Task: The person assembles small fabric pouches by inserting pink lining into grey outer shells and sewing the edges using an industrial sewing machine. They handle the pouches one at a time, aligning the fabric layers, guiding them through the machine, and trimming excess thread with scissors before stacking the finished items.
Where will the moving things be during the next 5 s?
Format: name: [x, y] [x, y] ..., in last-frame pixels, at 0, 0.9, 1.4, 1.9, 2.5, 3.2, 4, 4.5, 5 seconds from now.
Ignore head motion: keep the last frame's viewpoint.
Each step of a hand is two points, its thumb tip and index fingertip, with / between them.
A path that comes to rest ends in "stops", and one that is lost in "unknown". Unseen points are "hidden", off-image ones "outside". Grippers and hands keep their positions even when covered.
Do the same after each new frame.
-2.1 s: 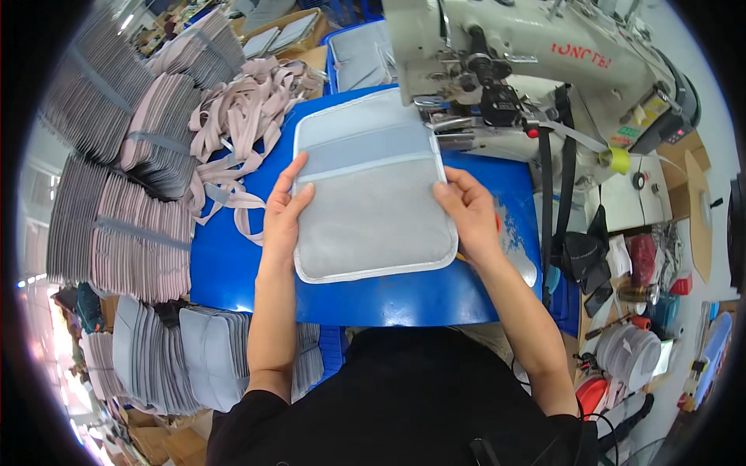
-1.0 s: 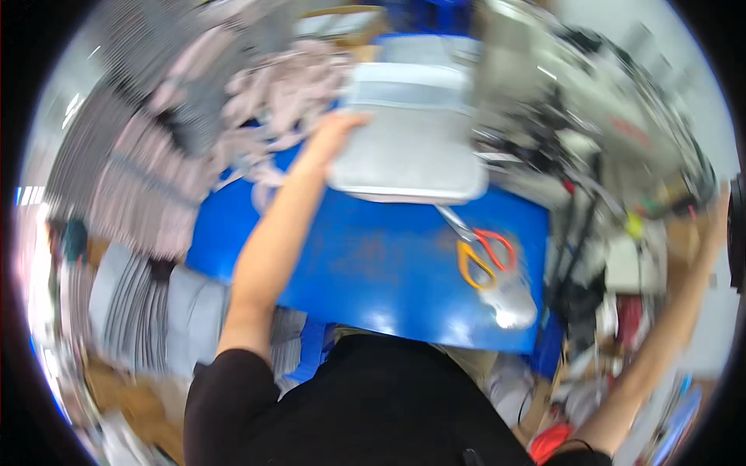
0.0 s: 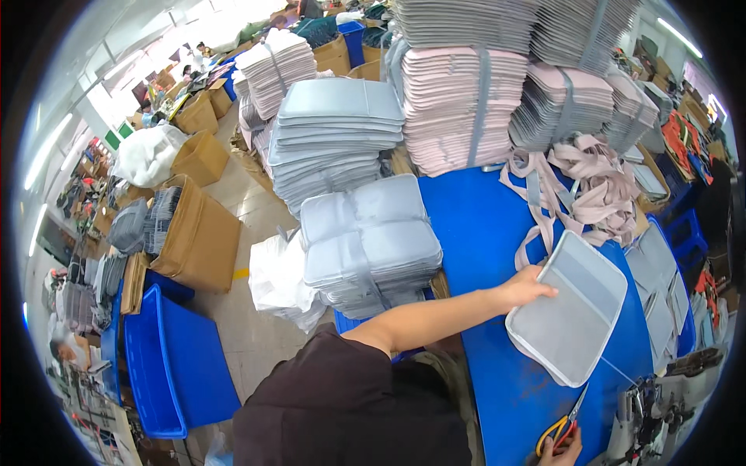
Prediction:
grey pouch body with pink lining: [569, 308] [594, 312] [536, 375] stops
grey-blue fabric panel: [342, 100] [342, 100] [342, 100] [342, 100] [342, 100] [385, 144] [444, 390] [501, 410] [523, 381]
scissors with red and yellow handles: [565, 425] [558, 430] [574, 440] stops
left hand: [556, 294]/[564, 281] [569, 331]/[582, 318] [485, 279]/[500, 265] [434, 245]/[438, 242] [390, 168]/[396, 154] [315, 153]/[357, 144] [482, 334]/[480, 322] [557, 348]/[540, 342] [578, 330]/[573, 325]
right hand: [552, 439]/[587, 427] [552, 427]/[579, 419] [568, 442]/[590, 432] [522, 422]/[540, 402] [523, 425]/[544, 406] [560, 408]/[548, 385] [498, 387]/[523, 377] [561, 406]/[550, 414] [576, 382]/[577, 383]

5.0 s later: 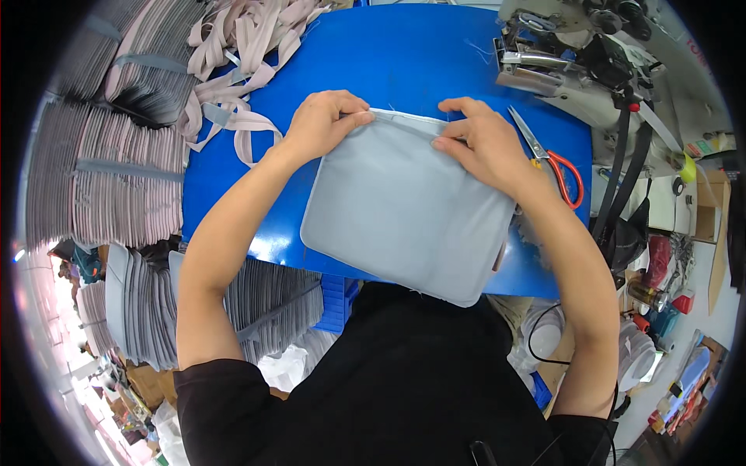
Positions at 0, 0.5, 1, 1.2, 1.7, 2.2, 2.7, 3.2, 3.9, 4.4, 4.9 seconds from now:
grey pouch body with pink lining: [406, 118] [419, 164] [432, 174] [444, 189] [438, 203] [438, 171] hidden hidden hidden [469, 130] [485, 149]
grey-blue fabric panel: [408, 207] [427, 242] [423, 249] [421, 256] [413, 267] [422, 242] [423, 138] [426, 133] [444, 124] [448, 44] [445, 50]
left hand: [369, 115]/[365, 117] [357, 164]/[363, 161] [364, 177]/[359, 166] [360, 203]/[347, 192] [363, 219]/[335, 212] [364, 150]/[347, 154] [460, 26]/[458, 22] [465, 18]/[480, 7] [456, 16]/outside [477, 102]/[485, 83] [500, 117]/[510, 118]
right hand: [442, 141]/[449, 137] [464, 188]/[468, 183] [492, 213]/[503, 204] [501, 221]/[518, 212] [497, 233]/[529, 227] [499, 216]/[506, 198] [498, 132]/[493, 143] [502, 115]/[494, 124] [514, 105]/[500, 103] [509, 98]/[502, 103] [510, 118]/[502, 110]

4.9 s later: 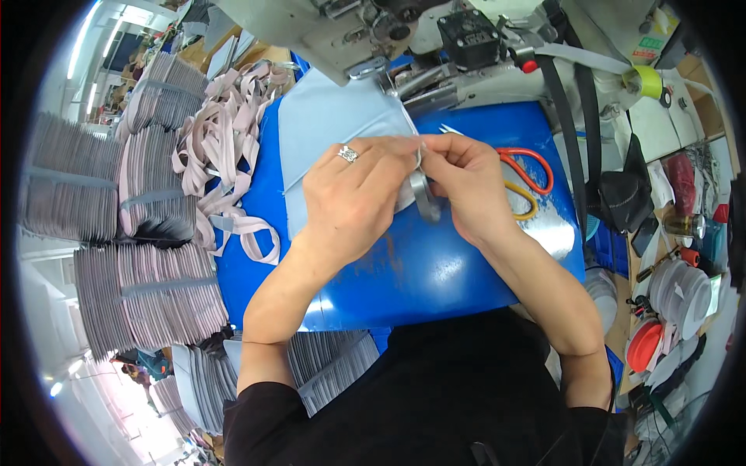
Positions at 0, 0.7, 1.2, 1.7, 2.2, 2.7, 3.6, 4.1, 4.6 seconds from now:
grey pouch body with pink lining: [410, 192] [309, 180] [361, 164] [325, 164] [389, 184] [351, 190] [422, 230] [352, 185] [320, 141]
grey-blue fabric panel: [332, 128] [315, 112] [323, 119] [309, 115] [306, 130] [344, 107] [323, 161] [347, 171] [314, 130]
left hand: [399, 164]/[402, 164] [407, 140]/[377, 117] [287, 114]/[311, 97] [375, 202]/[376, 195] [381, 180]/[386, 141] [297, 137]/[358, 112] [400, 157]/[399, 116] [416, 215]/[422, 207] [387, 150]/[396, 129]
right hand: [418, 153]/[411, 148] [396, 103]/[404, 111] [392, 103]/[397, 113] [383, 129]/[393, 127] [396, 135]/[389, 127] [395, 141]/[390, 127] [410, 153]/[404, 132] [428, 199]/[421, 184] [401, 121]/[394, 117]

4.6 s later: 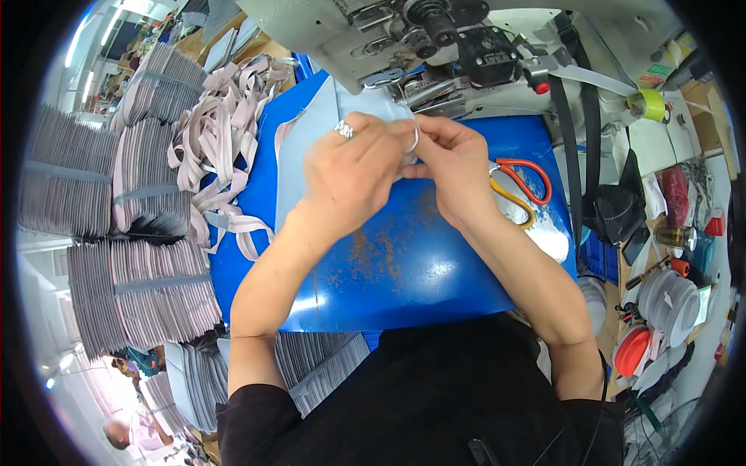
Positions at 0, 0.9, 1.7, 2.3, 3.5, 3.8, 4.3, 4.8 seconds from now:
grey pouch body with pink lining: [326, 146] [360, 203] [354, 240] [381, 207] [324, 137] [363, 175] [357, 192] [328, 239]
grey-blue fabric panel: [321, 134] [367, 107] [317, 102] [370, 185] [314, 123] [343, 117] [333, 113] [258, 120]
left hand: [394, 158]/[405, 139] [340, 170]/[379, 125] [346, 166]/[377, 122] [438, 221]/[437, 180] [401, 158]/[413, 139] [322, 173]/[357, 123] [322, 172]/[370, 143] [343, 166]/[368, 126]
right hand: [408, 129]/[400, 124] [403, 149]/[394, 128] [403, 129]/[399, 119] [448, 234]/[442, 197] [407, 129]/[400, 126] [388, 127]/[397, 119] [416, 159]/[407, 132] [402, 128]/[403, 121]

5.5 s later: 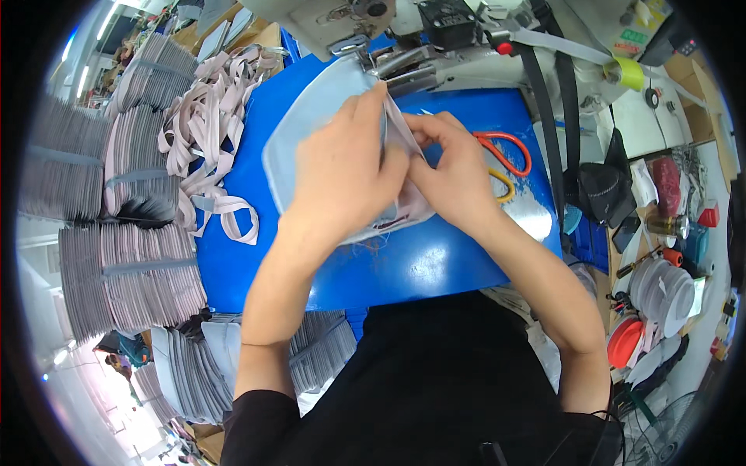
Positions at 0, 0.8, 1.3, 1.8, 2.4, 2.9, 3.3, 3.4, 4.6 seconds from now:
grey pouch body with pink lining: [402, 198] [277, 132] [348, 136] [336, 144] [271, 164] [263, 175] [317, 175] [329, 173] [328, 161]
grey-blue fabric panel: [312, 134] [271, 127] [305, 98] [270, 98] [231, 99] [241, 130] [305, 164] [317, 168] [327, 158]
left hand: [393, 154]/[381, 104] [386, 148]/[394, 125] [326, 135]/[355, 81] [321, 135]/[364, 105] [331, 109]/[354, 89] [349, 112]/[359, 87] [385, 111]/[382, 89] [387, 110]/[383, 88] [271, 168]/[267, 147]
right hand: [406, 155]/[402, 123] [387, 119]/[376, 112] [373, 106]/[372, 97] [382, 117]/[376, 104] [375, 103]/[375, 97] [371, 94]/[374, 97] [386, 97]/[382, 100] [390, 101]/[386, 102] [509, 57]/[493, 72]

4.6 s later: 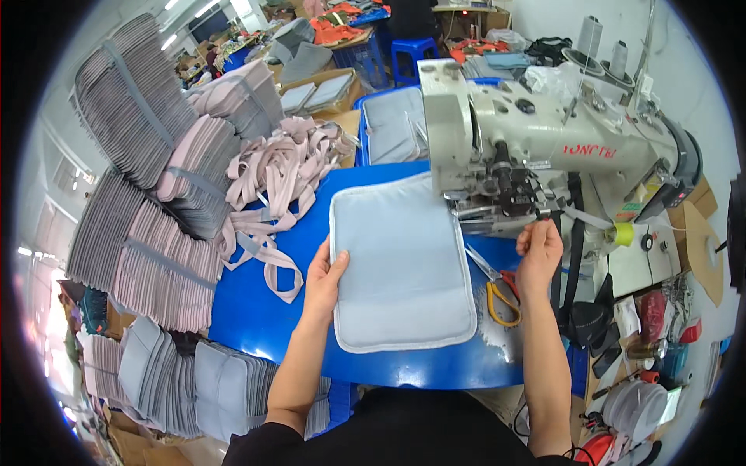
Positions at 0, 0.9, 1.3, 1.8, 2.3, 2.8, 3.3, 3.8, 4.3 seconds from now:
grey pouch body with pink lining: [402, 266] [396, 249] [390, 221] [390, 217] [370, 247] [372, 252] [385, 228] [365, 126] [365, 126]
grey-blue fabric panel: [402, 263] [397, 247] [390, 216] [389, 213] [370, 244] [372, 249] [384, 226] [364, 124] [364, 124]
scissors with red and yellow handles: [497, 285] [497, 285] [497, 285] [497, 285] [491, 284] [468, 297] [465, 283] [475, 283] [461, 285]
left hand: [346, 251]/[342, 232] [341, 250]/[332, 229] [342, 218]/[338, 200] [351, 233]/[340, 209] [332, 267]/[322, 248] [333, 267]/[324, 250] [347, 228]/[338, 212] [362, 270]/[351, 261] [259, 249]/[260, 238]
right hand: [541, 220]/[527, 229] [460, 255]/[448, 240] [667, 187]/[675, 177] [700, 152]/[693, 147] [514, 296]/[523, 269] [464, 325]/[472, 283] [457, 300]/[468, 268] [488, 297]/[492, 277] [462, 314]/[463, 296]

